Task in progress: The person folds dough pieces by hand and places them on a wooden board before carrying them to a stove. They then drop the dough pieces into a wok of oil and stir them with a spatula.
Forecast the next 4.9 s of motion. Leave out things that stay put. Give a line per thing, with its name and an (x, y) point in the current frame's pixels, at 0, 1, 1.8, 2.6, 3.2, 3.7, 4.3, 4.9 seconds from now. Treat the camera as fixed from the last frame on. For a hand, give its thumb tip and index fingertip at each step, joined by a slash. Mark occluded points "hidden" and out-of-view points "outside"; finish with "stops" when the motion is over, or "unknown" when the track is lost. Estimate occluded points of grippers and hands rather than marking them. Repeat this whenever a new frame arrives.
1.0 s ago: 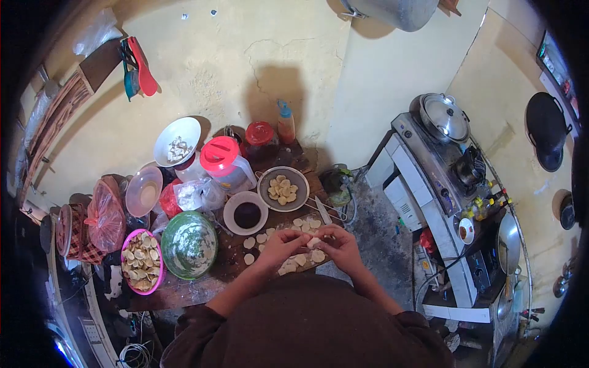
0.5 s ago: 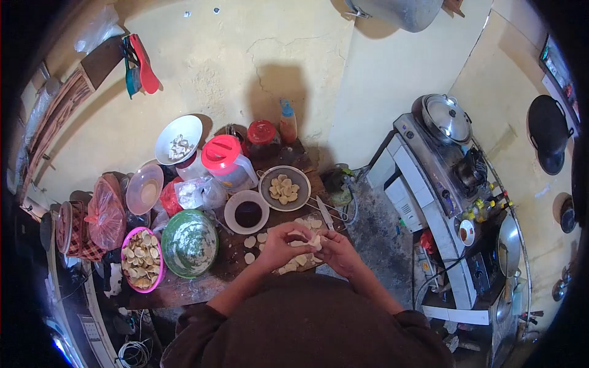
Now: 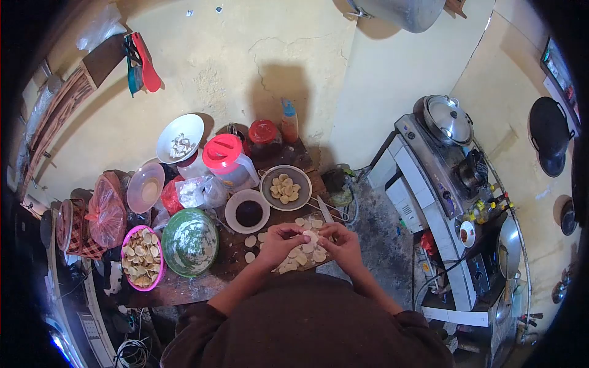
small round dough piece: (310, 237) (317, 240) (320, 246) (316, 236) (319, 240) (320, 238) (319, 236) (315, 233)
left hand: (307, 238)/(305, 234) (315, 244)/(317, 238) (314, 244)/(316, 235) (314, 242)/(313, 237) (313, 243)/(314, 238) (319, 245)/(322, 235) (317, 239)/(312, 233) (314, 235)/(310, 237)

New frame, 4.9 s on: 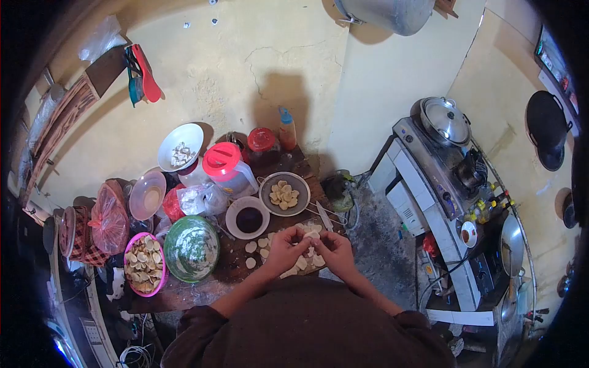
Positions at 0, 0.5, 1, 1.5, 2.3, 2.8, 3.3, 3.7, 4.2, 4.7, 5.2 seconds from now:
small round dough piece: (312, 236) (310, 238) (309, 240) (308, 240) (311, 252) (322, 237) hidden hidden hidden hidden hidden
left hand: (311, 238)/(308, 241) (311, 240)/(311, 248) (302, 239)/(305, 251) (304, 236)/(307, 250) (310, 250)/(315, 255) (274, 256)/(273, 264) (252, 270)/(244, 267) (252, 272)/(244, 270) (246, 268)/(242, 265) (251, 264)/(245, 262) (257, 268)/(256, 266)
right hand: (314, 241)/(313, 238) (315, 240)/(315, 242) (311, 245)/(313, 256) (310, 246)/(313, 259) (314, 251)/(314, 257) (320, 236)/(322, 237) (290, 236)/(290, 231) (309, 236)/(309, 228) (330, 231)/(328, 221) (329, 259)/(332, 252) (328, 264)/(330, 251)

